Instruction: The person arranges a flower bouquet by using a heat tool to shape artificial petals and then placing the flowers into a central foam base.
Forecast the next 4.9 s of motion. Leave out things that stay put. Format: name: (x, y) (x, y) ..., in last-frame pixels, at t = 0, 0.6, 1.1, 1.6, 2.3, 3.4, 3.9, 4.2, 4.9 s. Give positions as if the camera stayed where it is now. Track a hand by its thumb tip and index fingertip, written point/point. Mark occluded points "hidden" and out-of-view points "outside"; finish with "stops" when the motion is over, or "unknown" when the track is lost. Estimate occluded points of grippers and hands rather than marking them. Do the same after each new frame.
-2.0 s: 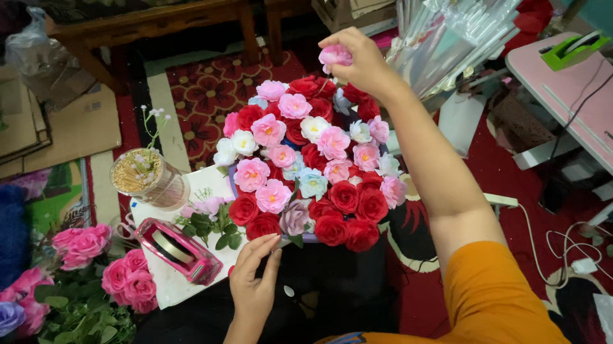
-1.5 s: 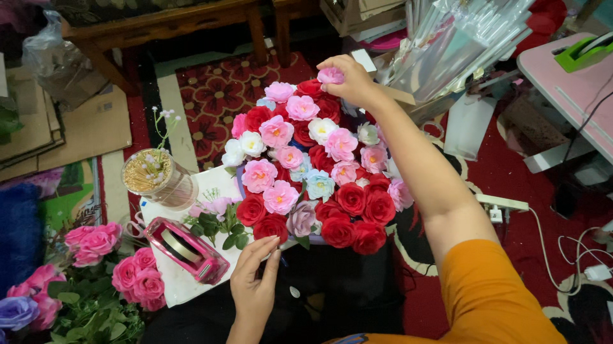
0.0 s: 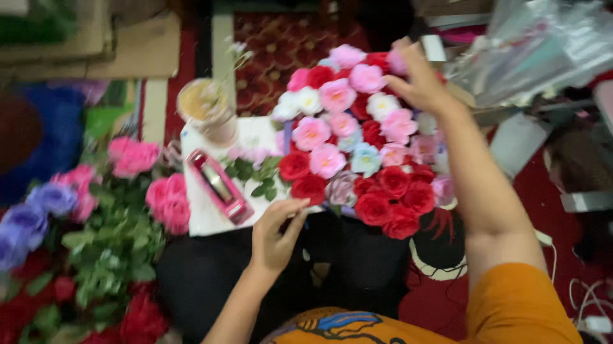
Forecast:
pale pink artificial flower with short stem: (257, 155) (257, 155) (257, 155) (251, 165) (214, 171) (234, 168) (260, 160) (253, 165) (224, 181)
green artificial leaf sprig: hidden hidden hidden (258, 179) (211, 190) (213, 202) (199, 218) (90, 230) hidden
small pale green filler sprig: hidden hidden hidden hidden hidden (213, 151) (232, 153) (228, 149) (203, 177)
left hand: (304, 212)/(306, 202) (204, 220)/(203, 210) (192, 240)/(189, 230) (196, 240)/(195, 229) (216, 204)/(218, 206) (223, 215)/(223, 216) (213, 237)/(206, 239) (97, 246)/(97, 261) (179, 240)/(172, 230)
right hand: (384, 79)/(391, 47) (251, 229)/(245, 228) (247, 195)/(258, 194) (254, 194)/(255, 193) (224, 214)/(225, 210) (224, 193)/(231, 199) (229, 184)/(244, 194) (234, 196)/(248, 210) (222, 212)/(229, 210)

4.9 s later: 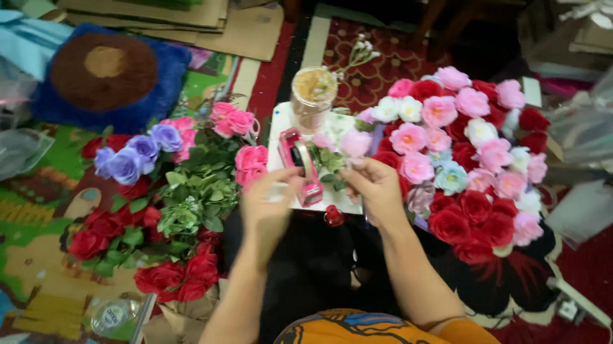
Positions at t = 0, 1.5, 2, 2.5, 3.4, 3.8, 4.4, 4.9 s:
pale pink artificial flower with short stem: (355, 143) (343, 146) (348, 146) (362, 151) (389, 143) (414, 142) (407, 148) (392, 153)
small pale green filler sprig: (337, 134) (362, 137) (361, 133) (357, 136) (354, 170) hidden hidden hidden
left hand: (305, 183)/(300, 173) (350, 168)/(348, 175) (346, 169)/(340, 166) (355, 175)/(353, 175) (347, 185)/(343, 182) (233, 171)/(230, 170) (183, 176)/(181, 178) (194, 182)/(196, 178)
right hand: (343, 171)/(350, 171) (349, 182)/(348, 175) (358, 172)/(359, 165) (353, 173)/(358, 173) (374, 158)/(375, 160) (391, 161)/(399, 165) (388, 168)/(393, 166) (376, 170)/(378, 162)

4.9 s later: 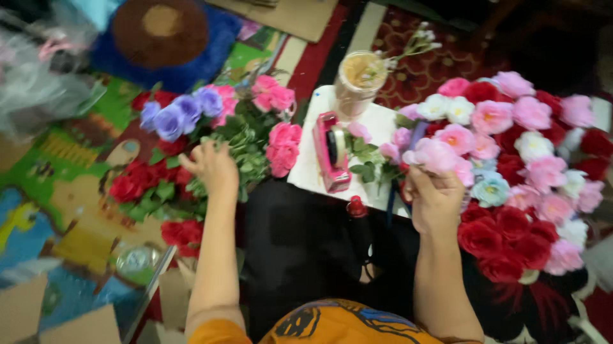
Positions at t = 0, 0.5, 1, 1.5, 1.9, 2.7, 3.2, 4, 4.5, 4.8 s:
pale pink artificial flower with short stem: (433, 156) (417, 166) (406, 149) (413, 151) (406, 157) (359, 157) (409, 153) (415, 162) (430, 146) (411, 114)
thin wooden skewer: hidden hidden hidden hidden hidden hidden hidden hidden (328, 155) (355, 156)
left hand: (225, 152)/(227, 148) (390, 198)/(389, 175) (392, 178)/(391, 172) (396, 188)/(395, 182) (395, 192)/(392, 185) (359, 174)/(356, 174) (319, 169)/(312, 169) (323, 168)/(317, 169) (331, 154)/(329, 145) (357, 156)/(359, 144)
right hand: (412, 170)/(416, 163) (395, 177)/(402, 169) (421, 179)/(419, 181) (407, 166)/(423, 132) (401, 167)/(411, 142) (349, 184)/(352, 177) (389, 178)/(390, 173) (396, 186)/(396, 181) (406, 170)/(410, 163) (387, 147)/(392, 140)

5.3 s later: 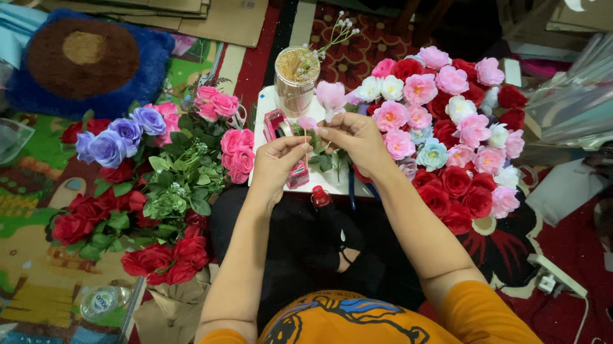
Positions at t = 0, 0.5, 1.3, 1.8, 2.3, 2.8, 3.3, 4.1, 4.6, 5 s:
pale pink artificial flower with short stem: (330, 96) (321, 95) (314, 111) (271, 135) (281, 143) (278, 143) (279, 142) (279, 142) (290, 126) (299, 127)
thin wooden skewer: (306, 146) (314, 145) (311, 166) (282, 171) (291, 180) (292, 181) (292, 181) (289, 183) (286, 169) (293, 165)
left hand: (307, 145)/(307, 136) (315, 147)/(315, 141) (313, 160)/(314, 154) (282, 168)/(280, 163) (290, 177)/(290, 175) (290, 176)/(291, 173) (292, 175)/(292, 173) (288, 174)/(288, 174) (293, 166)/(291, 163) (296, 166)/(297, 165)
right hand: (320, 131)/(326, 128) (310, 128)/(312, 123) (305, 144)/(308, 134) (309, 152)/(312, 147) (297, 158)/(301, 160) (292, 151)/(296, 157) (303, 175)/(308, 180) (309, 180)/(314, 180) (292, 173)/(294, 169) (294, 169)/(297, 164)

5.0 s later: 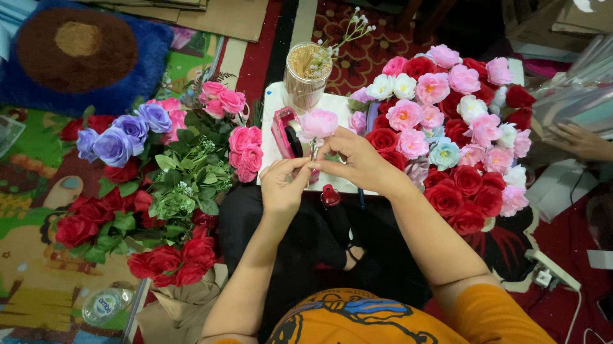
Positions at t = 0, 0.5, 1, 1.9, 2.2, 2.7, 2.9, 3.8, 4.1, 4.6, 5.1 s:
pale pink artificial flower with short stem: (318, 124) (326, 127) (340, 133) (336, 128) (337, 123) (338, 116) (319, 106) (311, 142) (309, 149) (292, 145) (296, 150)
thin wooden skewer: (311, 163) (317, 162) (316, 164) (315, 165) (319, 158) (319, 155) (318, 154) (325, 165) (327, 168) (327, 163) (334, 173)
left hand: (313, 165)/(313, 163) (315, 166)/(321, 163) (322, 165)/(326, 168) (320, 161)/(320, 160) (318, 157)/(317, 156) (321, 157)/(322, 156) (315, 155)/(318, 152) (321, 167)/(313, 170) (325, 164)/(316, 179) (319, 158)/(312, 154) (326, 165)/(321, 164)
right hand: (314, 167)/(316, 163) (319, 161)/(322, 154) (322, 162)/(316, 146) (319, 160)/(326, 151) (318, 156)/(335, 150) (321, 154)/(329, 152) (331, 147)/(327, 139) (326, 163)/(330, 160) (327, 168)/(330, 161) (333, 167)/(335, 163) (339, 166)/(340, 164)

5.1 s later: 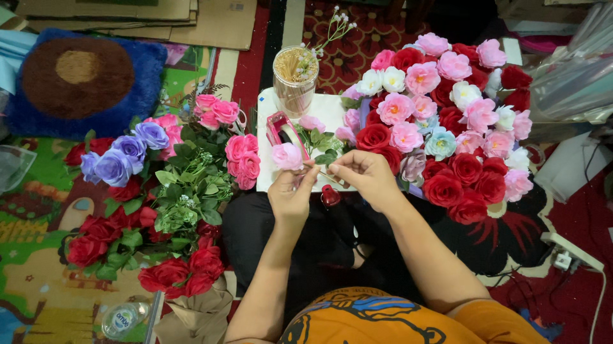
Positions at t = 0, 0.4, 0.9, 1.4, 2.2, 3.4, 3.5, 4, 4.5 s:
pale pink artificial flower with short stem: (287, 157) (299, 157) (302, 140) (300, 136) (308, 129) (346, 131) (346, 135) (338, 145) (335, 142)
thin wooden skewer: (328, 176) (334, 186) (329, 173) (327, 167) (329, 160) hidden hidden hidden (357, 173)
left hand: (319, 169)/(314, 168) (325, 173)/(324, 167) (324, 167)/(315, 155) (331, 168)/(324, 161) (334, 158)/(328, 155) (348, 167)/(340, 157) (353, 168)/(342, 152) (351, 173)/(349, 174) (358, 177)/(357, 187)
right hand: (332, 169)/(332, 167) (329, 176)/(326, 174) (335, 177)/(329, 174) (334, 173)/(331, 169) (333, 162)/(334, 156) (337, 166)/(341, 165) (338, 171)/(342, 169) (340, 179)/(346, 177) (344, 190)/(344, 188)

